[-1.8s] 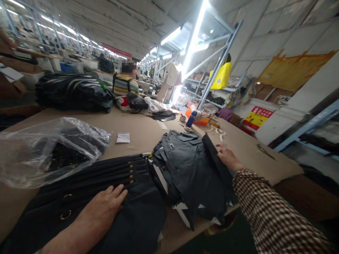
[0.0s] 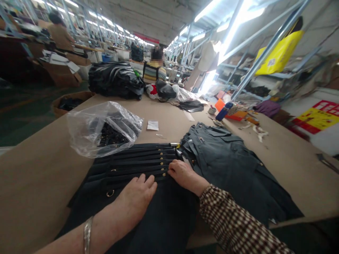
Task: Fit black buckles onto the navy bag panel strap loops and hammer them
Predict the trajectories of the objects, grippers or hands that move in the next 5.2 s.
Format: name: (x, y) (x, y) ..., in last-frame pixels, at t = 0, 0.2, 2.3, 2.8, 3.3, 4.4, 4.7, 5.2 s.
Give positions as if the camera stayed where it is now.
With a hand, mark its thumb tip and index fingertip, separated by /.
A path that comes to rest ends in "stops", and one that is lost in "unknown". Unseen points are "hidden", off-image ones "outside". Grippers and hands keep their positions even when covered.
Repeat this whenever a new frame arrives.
navy bag panel: (140, 215) (136, 208) (136, 208) hidden hidden hidden hidden hidden
navy bag panel: (246, 180) (246, 180) hidden (129, 243) (140, 215) (134, 209) stops
navy bag panel: hidden hidden hidden (247, 181) (247, 181) (247, 181) (237, 175) (201, 146)
left hand: (145, 189)/(155, 183) (145, 191)/(157, 184) outside (127, 182)/(122, 186) (147, 193)/(158, 189) (145, 196)/(159, 191) (146, 196)/(159, 191) (164, 180)/(182, 161)
right hand: (171, 169)/(170, 171) (189, 159)/(186, 157) unknown

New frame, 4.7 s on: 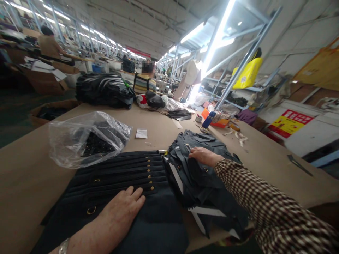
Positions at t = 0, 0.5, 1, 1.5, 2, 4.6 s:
navy bag panel: (215, 176) (172, 150) outside outside (116, 225) (116, 225)
navy bag panel: hidden hidden (211, 174) (211, 174) (210, 165) outside
left hand: (130, 205)/(144, 199) (140, 179)/(155, 162) (92, 217)/(81, 231) (112, 196)/(109, 200) (131, 218)/(146, 208) outside
right hand: (194, 157)/(191, 160) (207, 128)/(203, 130) (166, 212)/(165, 211) (160, 190)/(162, 195) (179, 148)/(176, 147) (203, 253)/(201, 244)

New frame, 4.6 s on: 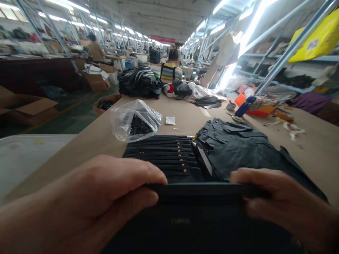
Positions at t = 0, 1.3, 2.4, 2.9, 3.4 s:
navy bag panel: (185, 222) (159, 190) stops
navy bag panel: hidden (249, 172) (258, 187) (233, 170) (166, 224)
left hand: (156, 182)/(162, 180) (167, 188)/(180, 185) (168, 188)/(180, 185) (195, 177)/(214, 163) (143, 184)/(131, 195)
right hand: (241, 207)/(238, 202) (228, 147)/(223, 145) (240, 160)/(233, 159) unknown

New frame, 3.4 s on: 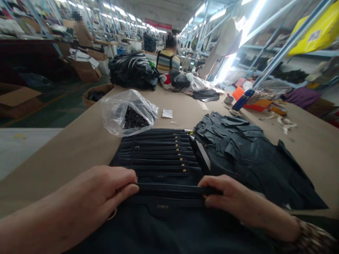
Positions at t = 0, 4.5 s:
navy bag panel: (164, 222) (162, 185)
navy bag panel: (265, 173) (166, 231)
left hand: (138, 182)/(126, 195) (139, 192)/(126, 206)
right hand: (205, 202)/(199, 197) (207, 215)/(203, 210)

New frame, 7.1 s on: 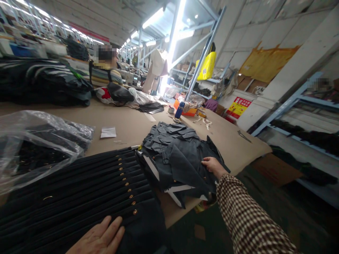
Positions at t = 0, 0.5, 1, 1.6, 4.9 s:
navy bag panel: (191, 169) (175, 193) outside outside hidden

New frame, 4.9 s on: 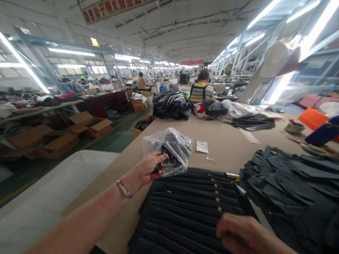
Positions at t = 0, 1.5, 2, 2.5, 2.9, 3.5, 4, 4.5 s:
handful of black buckles: (160, 162) (201, 156) (200, 160) (200, 161) (201, 161) (198, 159) (196, 158) (198, 160)
black buckle: hidden (208, 159) (209, 167) (207, 165) stops
left hand: (169, 155)/(167, 158) (209, 163)/(205, 162) (208, 166)/(205, 166) (207, 167)/(203, 167) (208, 168)/(203, 169) (199, 166)/(199, 167) (199, 165)/(197, 166) (204, 166)/(200, 167)

